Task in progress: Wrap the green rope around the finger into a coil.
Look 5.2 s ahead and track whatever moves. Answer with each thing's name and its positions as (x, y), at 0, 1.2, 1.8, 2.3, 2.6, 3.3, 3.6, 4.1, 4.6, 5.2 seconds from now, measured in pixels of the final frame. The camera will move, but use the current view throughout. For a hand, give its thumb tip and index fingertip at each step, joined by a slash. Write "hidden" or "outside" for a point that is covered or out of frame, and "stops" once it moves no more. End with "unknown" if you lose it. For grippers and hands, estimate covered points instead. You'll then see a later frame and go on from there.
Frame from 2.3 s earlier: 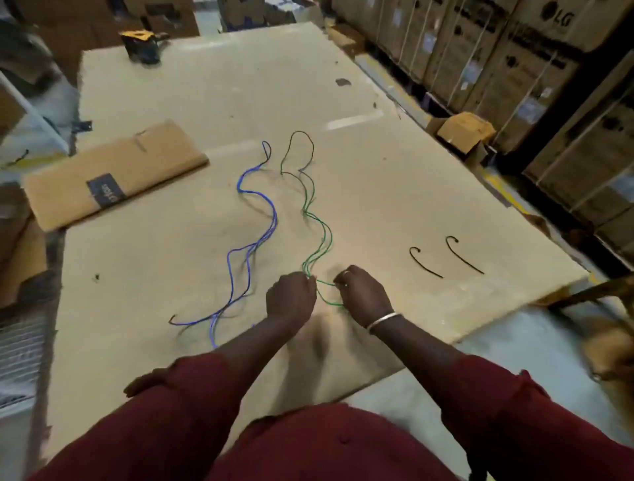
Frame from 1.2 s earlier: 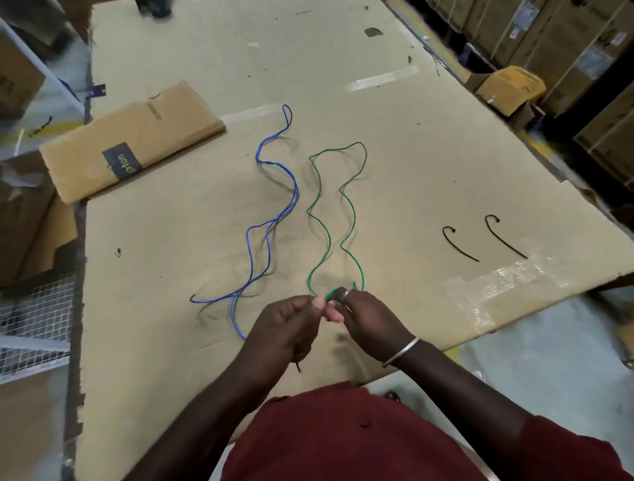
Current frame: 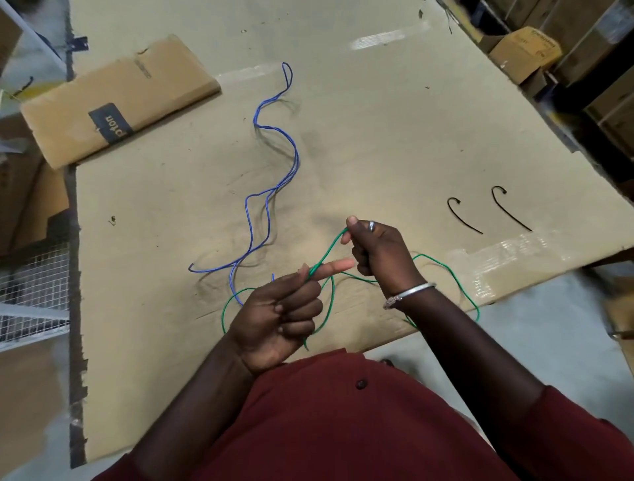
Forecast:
green rope: (319, 264) (297, 286) (320, 280) (313, 254) (314, 247) (286, 278) (278, 238) (308, 278) (279, 240) (307, 272)
left hand: (320, 274)/(357, 272) (301, 245)/(339, 228) (308, 268)/(329, 268) (309, 223)/(338, 204) (312, 220)/(324, 200) (295, 241)/(336, 230) (270, 217)/(285, 195) (307, 269)/(327, 299) (268, 207)/(302, 186) (299, 257)/(312, 293)
right hand: (350, 220)/(345, 245) (346, 260)/(354, 264) (384, 256)/(390, 270) (349, 284)/(346, 301) (342, 305)/(343, 332) (362, 253)/(365, 275) (330, 308)/(343, 335) (394, 239)/(387, 257) (343, 291)/(336, 299) (411, 269)/(404, 286)

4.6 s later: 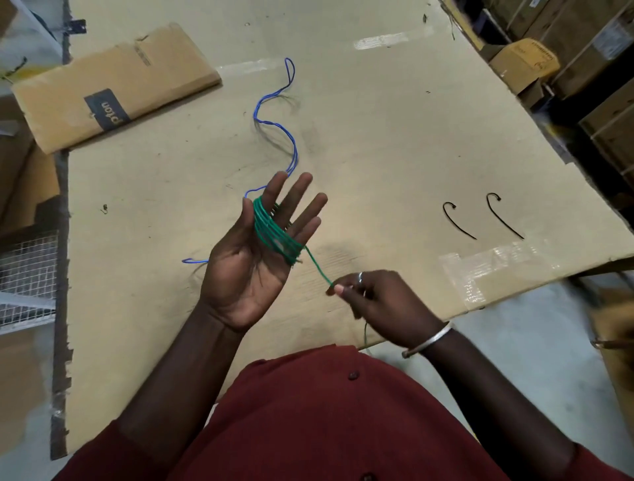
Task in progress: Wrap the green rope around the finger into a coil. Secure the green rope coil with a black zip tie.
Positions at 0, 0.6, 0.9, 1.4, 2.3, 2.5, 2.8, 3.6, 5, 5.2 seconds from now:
green rope: (275, 236) (302, 269) (307, 289) (300, 245) (319, 264) (315, 258) (313, 256) (316, 266) (301, 273) (303, 272)
black zip tie: (454, 223) (454, 223) (454, 223) (454, 223) (454, 223) (454, 223) (454, 223) (454, 223) (340, 248) (324, 272)
left hand: (266, 201)/(301, 182) (295, 254)/(306, 290) (302, 268)/(318, 311) (297, 231)/(315, 209) (299, 241)/(280, 266) (291, 235)/(278, 258) (284, 234)/(276, 257) (290, 247)/(280, 269) (275, 252)/(273, 272) (277, 249)/(276, 271)
right hand: (337, 289)/(330, 297) (407, 270)/(398, 287) (409, 229)/(404, 240) (348, 318)/(329, 322) (372, 265)/(364, 262) (360, 276)/(360, 269) (333, 293)/(339, 285) (388, 252)/(391, 249) (352, 255)/(354, 250) (328, 275)/(333, 274)

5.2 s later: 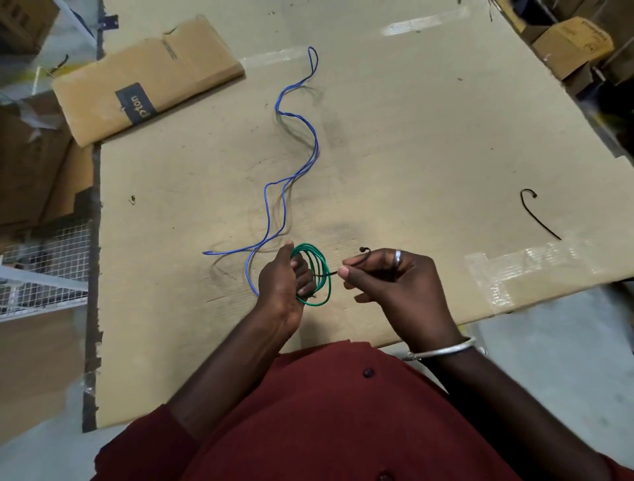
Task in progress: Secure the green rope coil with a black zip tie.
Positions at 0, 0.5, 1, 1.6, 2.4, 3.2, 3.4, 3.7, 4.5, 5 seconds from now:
green rope: (319, 268) (319, 268) (320, 264) (322, 261) (325, 259) (330, 274) (327, 288) (323, 307) (323, 312) (325, 315)
black zip tie: (337, 272) (336, 268) (344, 264) (346, 263) (343, 267) (351, 258) (344, 278) (349, 297) (354, 296) (355, 300)
left hand: (294, 244)/(292, 266) (289, 235)/(292, 270) (299, 250)/(294, 267) (300, 246)/(293, 265) (307, 247)/(299, 270) (323, 251)/(334, 247) (324, 260)/(333, 255) (326, 270)/(336, 268) (334, 277)/(338, 275) (340, 282)/(342, 280)
right hand: (343, 272)/(348, 271) (348, 267)/(360, 276) (334, 278)/(340, 279) (333, 279)/(340, 282) (338, 279)/(351, 283) (344, 271)/(352, 267) (363, 263)/(359, 264) (363, 265)/(356, 271) (364, 265)/(361, 266) (356, 267)/(354, 268)

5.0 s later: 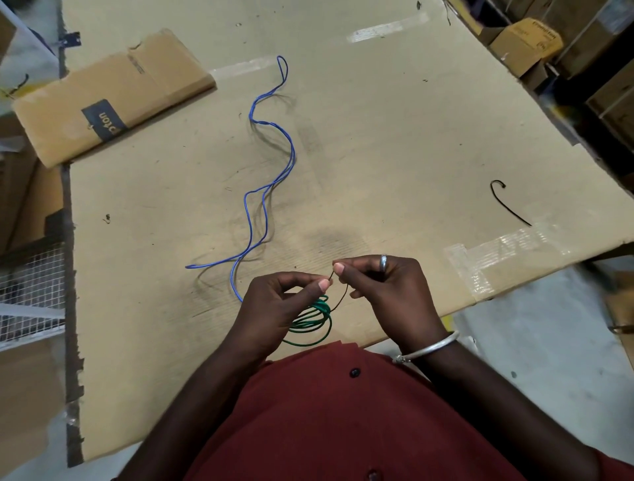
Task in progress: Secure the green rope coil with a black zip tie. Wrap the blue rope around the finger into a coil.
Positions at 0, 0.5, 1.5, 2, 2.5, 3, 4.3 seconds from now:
green rope: (313, 317) (312, 321) (315, 318) (308, 303) (317, 292) (332, 241) (392, 184)
black zip tie: (341, 300) (341, 302) (339, 297) (331, 259) (347, 271) (359, 226) (407, 153)
left hand: (325, 283)/(327, 281) (325, 284)/(326, 284) (321, 275)/(324, 280) (299, 267)/(306, 273) (293, 255)/(294, 268) (309, 206)/(316, 221) (364, 183)/(368, 191)
right hand: (340, 267)/(338, 268) (334, 274)/(336, 271) (336, 268)/(332, 264) (372, 247)/(369, 253) (372, 250)/(379, 247) (340, 267)/(349, 259) (413, 174)/(415, 190)

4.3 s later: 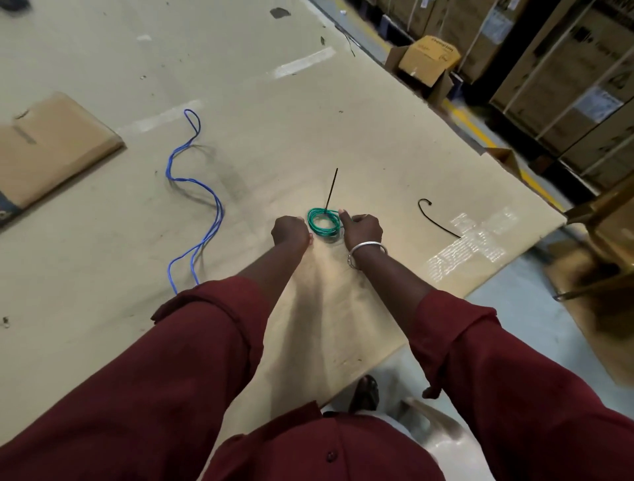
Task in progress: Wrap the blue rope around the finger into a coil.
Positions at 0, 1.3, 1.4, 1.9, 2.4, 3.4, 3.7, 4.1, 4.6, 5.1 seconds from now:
blue rope: (216, 223) (213, 236) (214, 234) (223, 257) (253, 302) (233, 314) (241, 312) (207, 341) (257, 340) (215, 315)
left hand: (298, 223)/(305, 229) (186, 381)/(184, 393) (174, 381)/(180, 385) (157, 369)/(186, 369) (93, 338)/(149, 315) (149, 399)/(212, 387) (104, 370)/(148, 334) (94, 340)/(116, 310) (201, 387)/(218, 427) (136, 388)/(164, 381)
right hand: (341, 210)/(348, 223) (208, 353)/(210, 358) (209, 349)/(210, 348) (209, 330)/(205, 313) (220, 408)/(222, 396) (246, 324)/(248, 339) (246, 360)/(265, 365) (236, 419)/(240, 427) (247, 370)/(281, 379) (275, 351)/(279, 366)

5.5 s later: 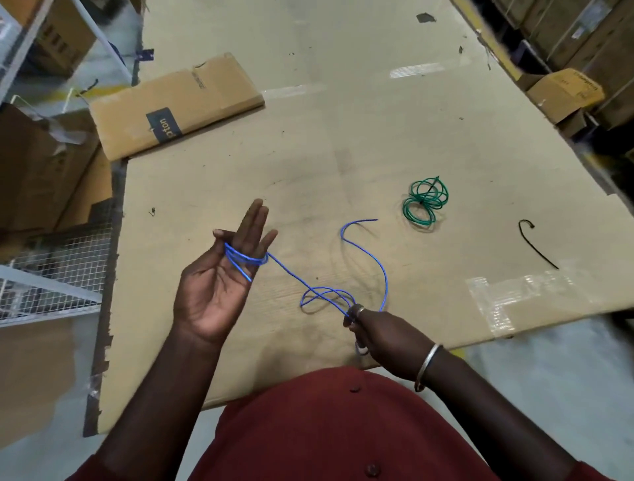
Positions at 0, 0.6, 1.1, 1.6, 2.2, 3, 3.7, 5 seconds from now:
blue rope: (287, 270) (320, 301) (306, 274) (286, 261) (294, 224) (323, 259) (307, 286) (270, 242)
left hand: (236, 238)/(236, 231) (300, 289)/(300, 312) (286, 271)/(270, 295) (225, 244)/(219, 251) (208, 229)/(208, 239) (302, 251)/(307, 266) (295, 246)/(298, 277) (255, 216)/(276, 210)
right hand: (349, 325)/(347, 327) (368, 301)/(343, 298) (348, 279)/(356, 295) (363, 310)/(391, 329) (398, 327)/(395, 312) (345, 251)/(343, 235) (325, 298)/(328, 322) (305, 334)/(314, 328)

